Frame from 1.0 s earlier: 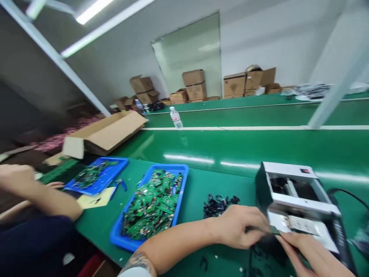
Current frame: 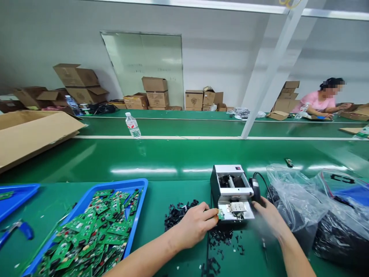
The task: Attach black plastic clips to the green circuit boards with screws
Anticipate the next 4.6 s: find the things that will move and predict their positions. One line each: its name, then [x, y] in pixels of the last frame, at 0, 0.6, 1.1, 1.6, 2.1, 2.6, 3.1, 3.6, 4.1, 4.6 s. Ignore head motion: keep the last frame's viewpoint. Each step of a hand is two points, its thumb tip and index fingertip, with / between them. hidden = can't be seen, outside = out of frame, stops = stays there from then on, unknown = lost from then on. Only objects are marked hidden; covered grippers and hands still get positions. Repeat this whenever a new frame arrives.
black electric screwdriver: [257, 196] [307, 207] [268, 198] [260, 191] [244, 185] [247, 186] [268, 193] [274, 199] [258, 193] [257, 195]
right hand: [251, 199]/[252, 198] [368, 230]/[282, 200] [303, 216]/[251, 195] [313, 207]/[248, 190] [276, 196]/[232, 184] [271, 198]/[229, 188] [299, 209]/[250, 191] [316, 218]/[251, 196] [293, 208]/[238, 191] [283, 213]/[233, 196]

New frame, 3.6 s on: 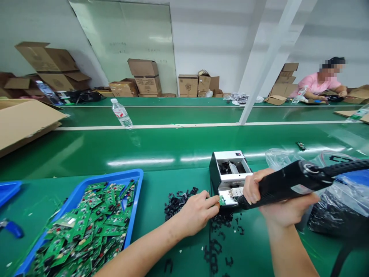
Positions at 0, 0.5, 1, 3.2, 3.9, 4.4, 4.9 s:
black electric screwdriver: [283, 184] [265, 179] [262, 180] [258, 200] stops
green circuit board: [221, 201] [220, 200] [222, 201] [199, 158] stops
green circuit board: hidden hidden hidden hidden [191, 181] [201, 198] [205, 202]
left hand: [210, 208]/[216, 208] [212, 209]/[216, 209] [210, 210]/[216, 209] [139, 180]/[135, 178] [191, 183]/[190, 182] [204, 200]/[202, 199] [207, 203]/[207, 204]
right hand: [330, 201]/[255, 181] [306, 193]/[242, 177] [295, 198]/[236, 183] [193, 199]/[188, 197] [188, 209]/[190, 201] [217, 207]/[214, 209] [219, 202]/[217, 205]

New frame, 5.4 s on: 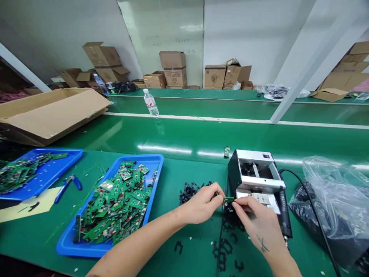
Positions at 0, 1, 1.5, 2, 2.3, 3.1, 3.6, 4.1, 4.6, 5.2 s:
black electric screwdriver: [285, 214] [285, 214] [313, 200] [333, 209] [356, 218] [323, 203] [305, 194] [302, 192] [312, 199] [341, 214]
green circuit board: [226, 199] [239, 204] [240, 203] stops
left hand: [222, 198]/[222, 201] [226, 208]/[234, 210] [225, 207]/[235, 208] [228, 208]/[234, 210] [229, 209]/[234, 209] [231, 211]/[234, 212] [234, 211]/[234, 212] [234, 213]/[233, 213] [232, 212]/[234, 211] [230, 211]/[234, 211]
right hand: [236, 204]/[235, 207] [269, 205]/[268, 203] [298, 193]/[296, 189] unknown

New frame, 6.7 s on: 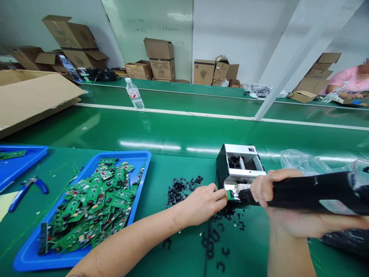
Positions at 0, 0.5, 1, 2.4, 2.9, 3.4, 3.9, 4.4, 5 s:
black electric screwdriver: [306, 193] [273, 195] [261, 205] [276, 195] [276, 195] [276, 195] [276, 195] [276, 195] [270, 205]
green circuit board: [230, 195] [213, 183] [213, 180] hidden hidden hidden hidden hidden hidden
green circuit board: hidden hidden hidden [210, 184] [213, 206] [213, 208] [215, 204] [225, 196] [222, 193]
black plastic clip: hidden hidden hidden hidden [227, 217] [223, 215] [222, 209] hidden hidden
left hand: [218, 203]/[222, 202] [224, 186]/[212, 183] [220, 180]/[213, 187] [216, 184]/[212, 185] [218, 210]/[214, 210] [218, 212]/[214, 210] [219, 204]/[217, 210] [220, 200]/[224, 204] [205, 196]/[219, 201]
right hand: outside/[280, 179] [276, 177]/[277, 179] [264, 186]/[266, 184] [217, 235]/[212, 237] [228, 220]/[227, 222] [227, 213]/[226, 218] [228, 210]/[228, 216] [234, 202]/[232, 207] [257, 185]/[260, 184]

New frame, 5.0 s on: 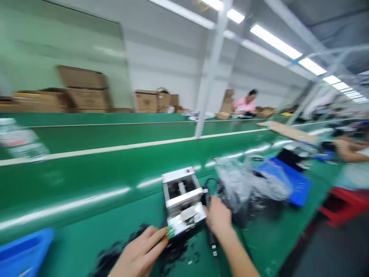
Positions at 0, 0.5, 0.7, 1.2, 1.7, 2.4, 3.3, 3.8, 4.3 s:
black electric screwdriver: [209, 219] [236, 214] [234, 215] [232, 191] [206, 197] [204, 201] [191, 192] [212, 199] [212, 201]
right hand: [205, 202]/[208, 199] [243, 188]/[222, 188] [250, 185]/[224, 187] [245, 192]/[222, 170] [219, 206]/[200, 184] [236, 202]/[200, 177] [204, 203]/[178, 182] [227, 209]/[202, 182] [231, 212]/[199, 185]

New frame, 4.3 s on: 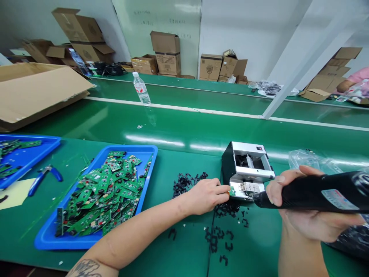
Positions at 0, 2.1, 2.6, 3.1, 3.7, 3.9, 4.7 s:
black electric screwdriver: [314, 193] hidden hidden [276, 200] stops
green circuit board: [232, 192] [205, 145] stops
green circuit board: hidden hidden hidden [150, 152] [200, 174] [202, 176] [212, 186]
black plastic clip: hidden hidden hidden hidden hidden [205, 194] [219, 194]
left hand: [219, 197]/[223, 197] [197, 151]/[199, 141] [134, 163]/[127, 160] [154, 156]/[150, 150] [205, 175]/[197, 170] [206, 177]/[199, 175] [213, 188]/[210, 186]

